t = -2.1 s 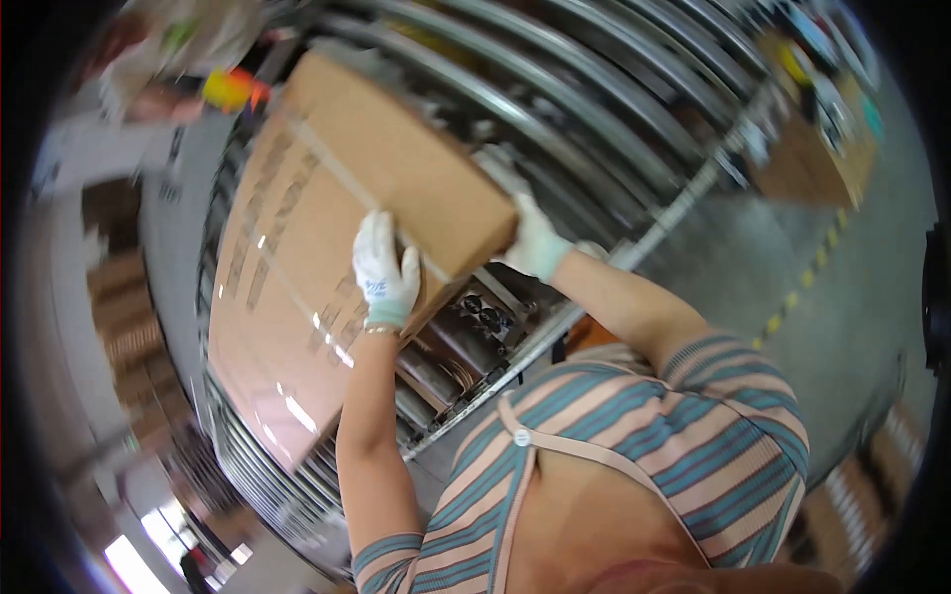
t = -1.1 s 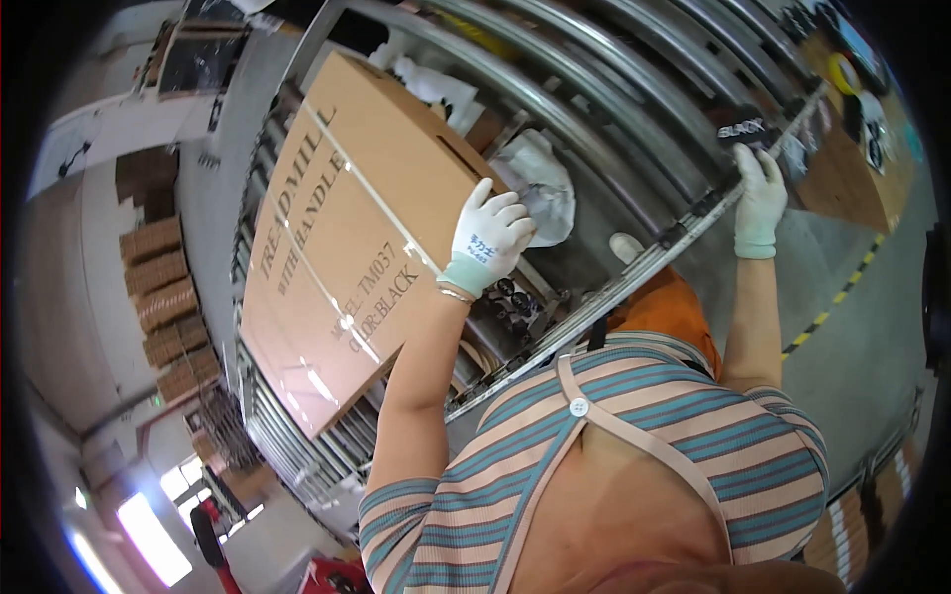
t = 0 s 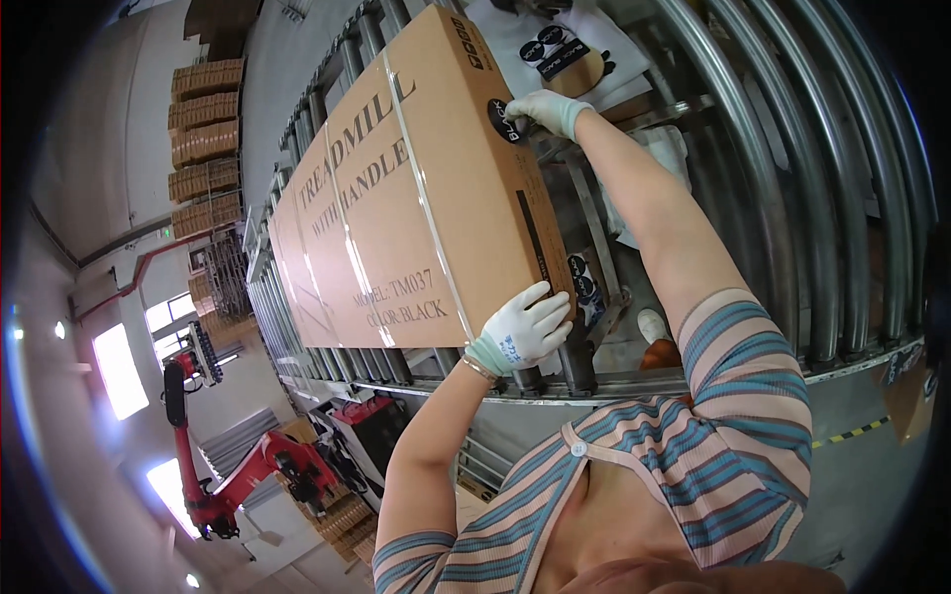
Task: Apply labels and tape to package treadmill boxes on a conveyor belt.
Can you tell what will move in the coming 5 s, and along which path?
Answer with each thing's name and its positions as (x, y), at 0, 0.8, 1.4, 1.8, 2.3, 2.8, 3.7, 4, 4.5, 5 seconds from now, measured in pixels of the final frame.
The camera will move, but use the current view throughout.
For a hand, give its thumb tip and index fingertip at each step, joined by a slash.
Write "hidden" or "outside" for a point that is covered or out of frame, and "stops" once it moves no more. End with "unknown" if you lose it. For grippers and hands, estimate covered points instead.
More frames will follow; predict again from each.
large cardboard treadmill box: (409, 200) (308, 335) (340, 390) stops
round BLACK sticker: (502, 120) (363, 368) (363, 368) (363, 368) (363, 368) hidden hidden hidden hidden hidden
left hand: (554, 339)/(565, 325) (496, 342)/(498, 332) (469, 321)/(445, 311) (637, 353)/(634, 334) (774, 389)/(785, 375) (882, 422)/(887, 417) unknown
right hand: (505, 114)/(509, 124) (430, 234)/(431, 185) (798, 318)/(782, 298) (814, 418)/(808, 396) (895, 390)/(892, 373) (893, 424)/(891, 419) (918, 394)/(915, 395) unknown

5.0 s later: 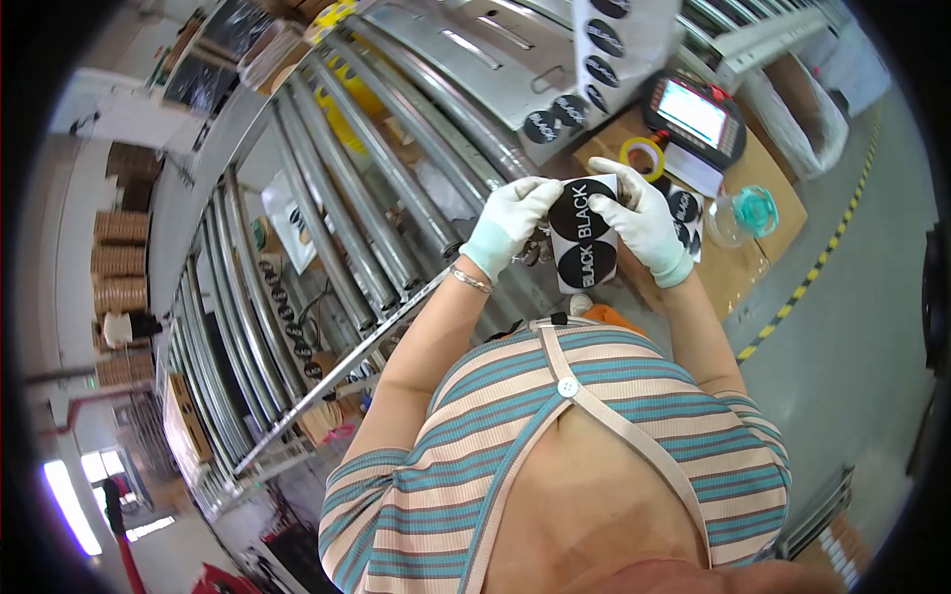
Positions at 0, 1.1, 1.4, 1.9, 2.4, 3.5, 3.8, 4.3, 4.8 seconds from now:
bunch of white sticker backing sheets: (584, 235) (403, 367) (386, 368) (346, 370) (357, 366) (363, 372) (360, 371) (350, 386) (363, 368)
round BLACK sticker: (582, 208) (400, 338) (361, 350) (456, 298) (459, 284) hidden hidden hidden (400, 321)
round BLACK sticker: (587, 264) (412, 382) (414, 372) (359, 383) (367, 384) (370, 390) (372, 388) (359, 381) (386, 357)
left hand: (558, 187)/(564, 187) (384, 305)/(392, 305) (371, 315)/(377, 316) (317, 358)/(327, 352) (325, 348)/(336, 340) (358, 367)/(341, 331) (352, 360)/(361, 355) (347, 359)/(356, 352) (345, 358)/(352, 357)
right hand: (595, 201)/(592, 165) (392, 328)/(378, 322) (368, 337)/(359, 332) (451, 298)/(466, 289) (446, 282)/(471, 292) (369, 322)/(365, 315) (359, 320)/(353, 313) (367, 371)/(347, 351) (399, 348)/(400, 338)

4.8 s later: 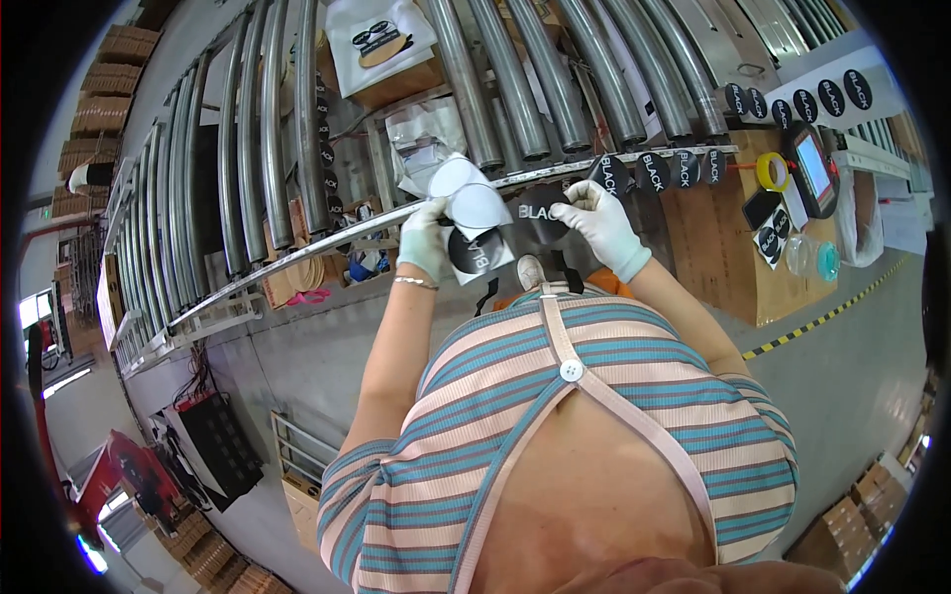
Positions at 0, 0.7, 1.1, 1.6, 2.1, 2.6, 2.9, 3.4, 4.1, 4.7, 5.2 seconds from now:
bunch of white sticker backing sheets: (473, 217) (480, 210) (488, 216) (513, 214) (502, 219) (502, 240) (503, 242) (499, 245) (451, 252) (460, 240) (465, 236)
round BLACK sticker: (542, 212) (559, 186) stops
round BLACK sticker: hidden hidden (477, 186) (516, 189) (501, 195) (508, 215) (501, 211) (489, 217) (520, 197) (512, 194) (512, 194)
round BLACK sticker: hidden hidden (496, 246) (514, 243) (506, 246) (495, 268) (507, 274) (503, 270) (467, 272) (475, 264) (478, 252)
left hand: (442, 196)/(450, 198) (461, 203)/(466, 204) (469, 198)/(476, 191) (501, 201)/(509, 182) (497, 199)/(464, 152) (489, 195)/(496, 185) (475, 179)/(480, 178) (477, 188)/(482, 187) (407, 221)/(419, 214) (408, 205)/(418, 206) (450, 226)/(455, 231)
right hand: (556, 209)/(562, 199) (552, 190)/(550, 216) (572, 169)/(570, 164) (563, 161)/(554, 148) (526, 182)/(516, 154) (523, 193)/(522, 184) (503, 198)/(498, 171) (498, 209)/(487, 199) (520, 189)/(523, 196) (479, 236)/(487, 236) (484, 219)/(488, 204)

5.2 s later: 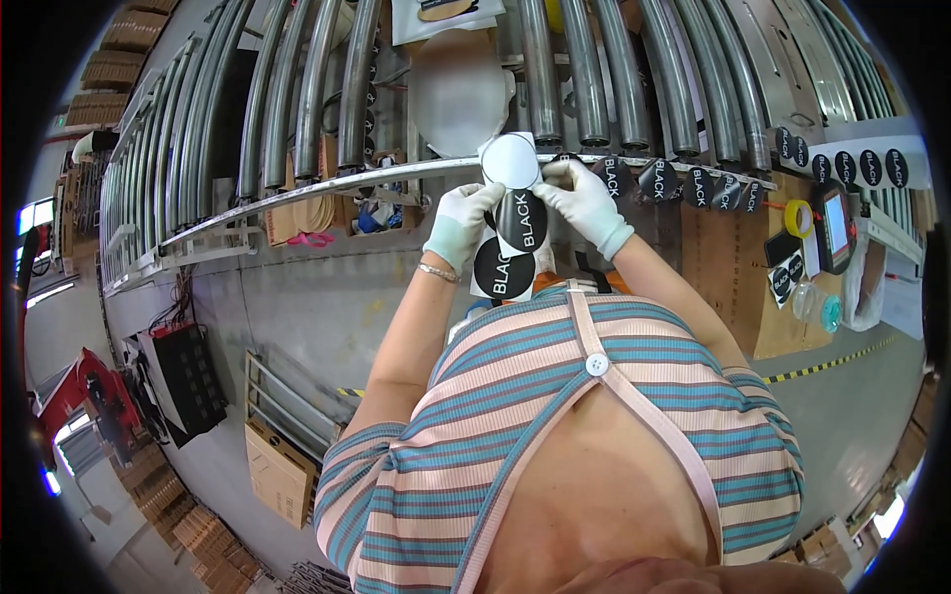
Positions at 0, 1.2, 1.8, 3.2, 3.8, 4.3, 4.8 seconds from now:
bunch of white sticker backing sheets: (513, 200) (468, 250) (446, 236) (403, 179) (423, 172) (408, 174) (411, 173)
round BLACK sticker: (522, 220) (519, 185) (481, 127) hidden hidden hidden hidden
left hand: (500, 187)/(502, 194) (434, 226)/(444, 223) (415, 220)/(434, 215) (361, 187)/(369, 184) (421, 189)/(420, 192) (392, 180)/(387, 171) (400, 160)/(395, 151)
right hand: (537, 188)/(541, 175) (521, 188)/(520, 188) (479, 116)/(484, 115) (412, 120)/(410, 121) (422, 120)/(421, 122) (411, 146)/(398, 154) (424, 157)/(416, 169)

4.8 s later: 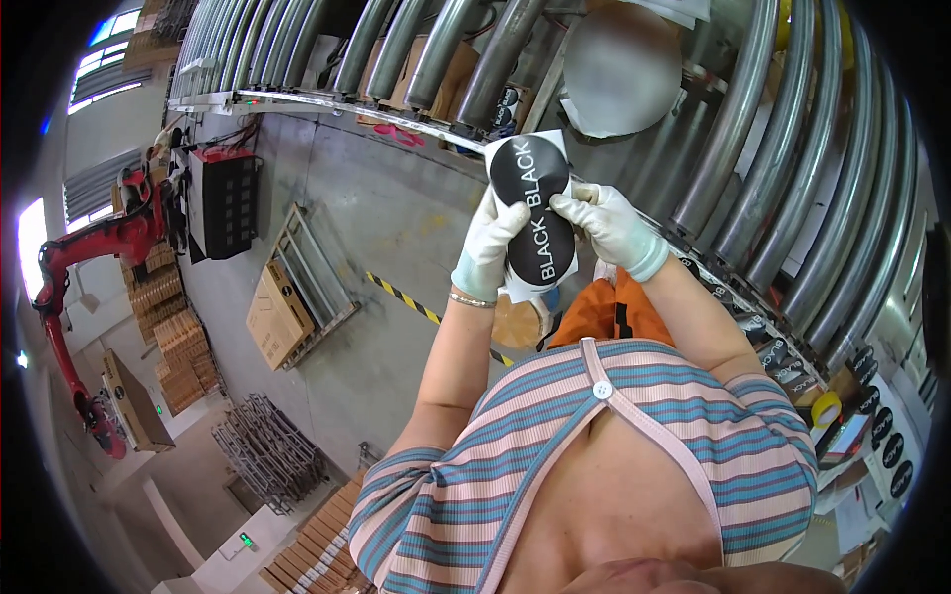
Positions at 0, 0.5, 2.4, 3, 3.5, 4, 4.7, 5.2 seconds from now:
bunch of white sticker backing sheets: (533, 211) (561, 195) (520, 211) (511, 213) (534, 191) (526, 221) (500, 236) (512, 241)
round BLACK sticker: (529, 172) (569, 157) (606, 189) (603, 184) (603, 184) (603, 184) (603, 184) hidden
round BLACK sticker: (541, 248) (580, 230) (544, 237) (537, 237) (566, 210) (532, 222) (532, 137) (513, 143)
left hand: (529, 203)/(528, 171) (514, 195)/(519, 167) (479, 190)/(492, 190) (464, 195)/(478, 189) (474, 186)/(488, 198) (511, 194)/(528, 195) (471, 228)/(487, 224) (483, 235)/(499, 232)
right hand: (556, 198)/(541, 202) (596, 180)/(584, 191) (598, 194)/(598, 174) (597, 162)/(617, 136) (548, 163)/(543, 164) (542, 214)/(521, 187) (528, 132)/(532, 116) (505, 148)/(515, 126)

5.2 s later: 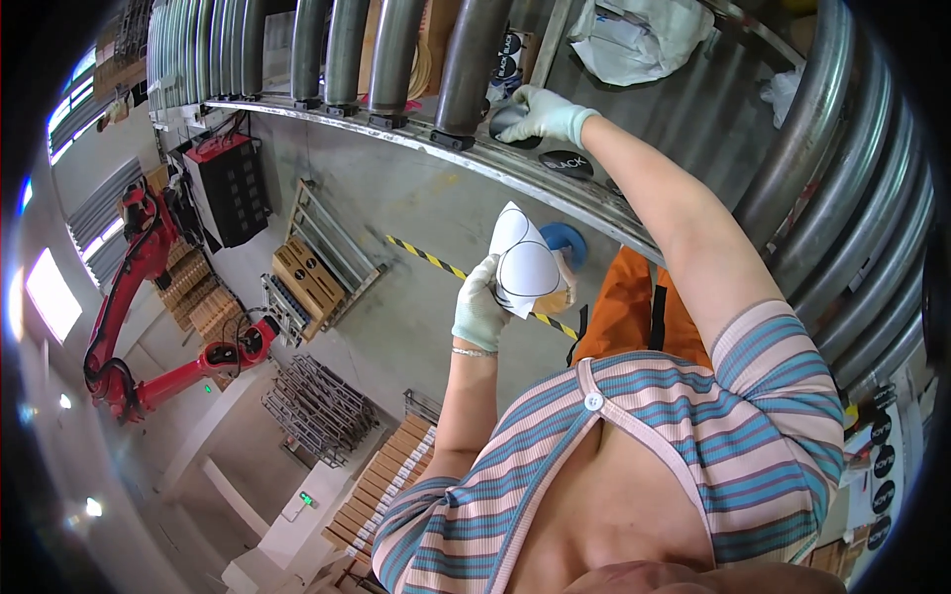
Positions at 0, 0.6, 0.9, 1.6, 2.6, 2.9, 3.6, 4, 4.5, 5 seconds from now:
bunch of white sticker backing sheets: (522, 260) (517, 321) (534, 373) (747, 511) (841, 406) (840, 411) (845, 409) (846, 521) (842, 481) hidden
left hand: (488, 257)/(505, 250) (520, 292)/(517, 288) (544, 343)/(501, 302) (752, 486)/(792, 485) (771, 434)/(772, 422) (786, 425)/(792, 413) (792, 441)/(799, 430) (775, 436)/(774, 430) (783, 442)/(786, 434) (794, 517)/(791, 512)
right hand: (502, 138)/(513, 99) (532, 309)/(519, 267) (571, 344)/(568, 292) (753, 493)/(773, 476) (829, 407)/(836, 406) (827, 413)/(837, 410) (836, 407)/(839, 400) (846, 512)/(849, 511) (850, 473)/(851, 469) (796, 503)/(813, 491)

